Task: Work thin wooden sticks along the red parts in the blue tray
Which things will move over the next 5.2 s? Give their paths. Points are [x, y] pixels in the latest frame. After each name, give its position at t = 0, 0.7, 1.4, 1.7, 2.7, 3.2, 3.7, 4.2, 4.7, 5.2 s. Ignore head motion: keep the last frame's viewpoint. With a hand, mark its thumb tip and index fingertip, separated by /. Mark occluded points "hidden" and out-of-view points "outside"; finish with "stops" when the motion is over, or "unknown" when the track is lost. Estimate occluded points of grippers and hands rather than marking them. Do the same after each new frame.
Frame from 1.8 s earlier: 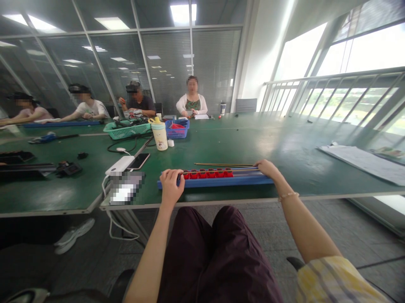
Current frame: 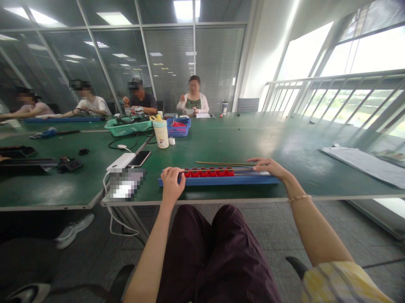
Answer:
thin wooden stick: [216, 167] [221, 166] [234, 160] [231, 161] stops
right hand: [254, 168]/[258, 173] [259, 159]/[258, 165] [264, 156]/[262, 162] [258, 158]/[259, 163] unknown

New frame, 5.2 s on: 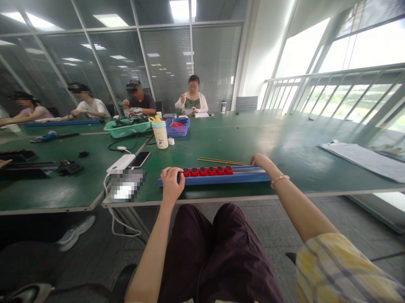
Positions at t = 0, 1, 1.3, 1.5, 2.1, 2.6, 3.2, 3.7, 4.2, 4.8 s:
thin wooden stick: [227, 162] [226, 162] [227, 163] [228, 162] [227, 159] [228, 151] [216, 169] stops
thin wooden stick: [227, 161] [228, 160] [228, 159] [229, 160] [227, 157] [228, 146] [214, 160] [217, 157] [218, 155] [217, 166]
thin wooden stick: [226, 161] [227, 161] [227, 162] [228, 160] [227, 158] [228, 150] [213, 164] [215, 162] stops
right hand: [253, 165]/[250, 164] [254, 167]/[250, 167] [254, 167]/[250, 167] [254, 166]/[250, 166] [253, 162]/[248, 160] [257, 154]/[252, 151] [252, 168]/[245, 166] stops

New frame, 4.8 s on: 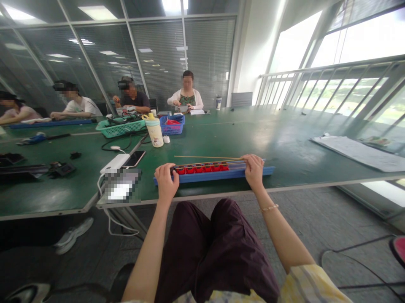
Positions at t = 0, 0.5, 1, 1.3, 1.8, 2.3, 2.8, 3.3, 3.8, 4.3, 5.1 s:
right hand: [247, 161]/[240, 160] [246, 161]/[240, 160] [246, 160]/[239, 158] [248, 160]/[241, 157] [248, 161]/[240, 158] [246, 161]/[238, 159] [245, 161]/[237, 160] [245, 160]/[238, 158] [245, 160]/[240, 157] [252, 158]/[249, 156] [250, 158]/[249, 155]

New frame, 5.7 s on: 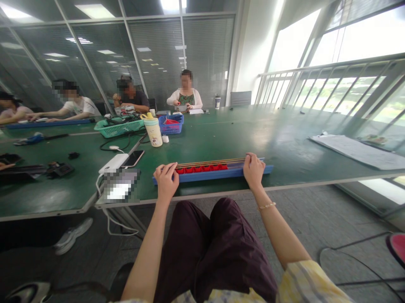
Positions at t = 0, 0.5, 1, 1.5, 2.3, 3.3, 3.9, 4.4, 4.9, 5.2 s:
thin wooden stick: [209, 161] [210, 161] [210, 161] [210, 161] [212, 159] [219, 151] [220, 156] [215, 152] [215, 157] [215, 157]
right hand: [248, 157]/[246, 154] [247, 157]/[244, 156] [247, 157]/[244, 156] [247, 157]/[245, 155] [249, 157]/[245, 151] [255, 156]/[250, 157] [253, 157]/[248, 157] [242, 150]/[240, 148] [242, 157]/[239, 160] [246, 156]/[240, 158]

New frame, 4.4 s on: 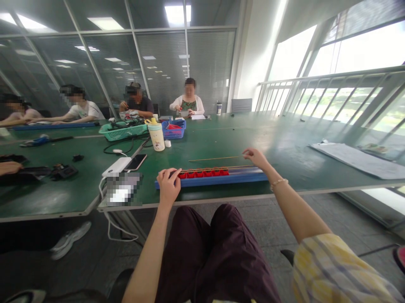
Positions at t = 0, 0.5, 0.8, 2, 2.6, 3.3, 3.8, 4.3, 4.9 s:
thin wooden stick: [213, 167] [213, 168] [213, 168] [213, 168] [213, 166] [220, 162] [222, 160] [219, 161] [219, 162]
right hand: [245, 156]/[242, 155] [245, 163]/[242, 166] [248, 163]/[242, 164] [242, 166]/[249, 170] [242, 161]/[248, 165] [252, 149]/[254, 156] [248, 151]/[250, 159] [241, 160]/[246, 160] [247, 163]/[245, 162]

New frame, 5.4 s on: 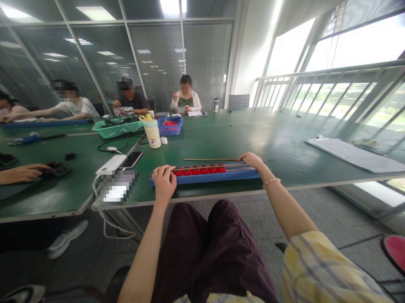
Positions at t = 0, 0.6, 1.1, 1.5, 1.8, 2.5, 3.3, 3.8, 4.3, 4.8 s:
thin wooden stick: [208, 167] [208, 166] [208, 167] [207, 167] [205, 167] [205, 168] [211, 166] [220, 161] [219, 158] [214, 160]
right hand: [242, 160]/[238, 163] [243, 160]/[238, 162] [258, 150]/[251, 149] [247, 162]/[242, 161] [238, 163]/[239, 168] [238, 163]/[242, 171] [247, 158]/[247, 165] [258, 158]/[254, 164] [251, 157]/[251, 162] [241, 156]/[244, 163]

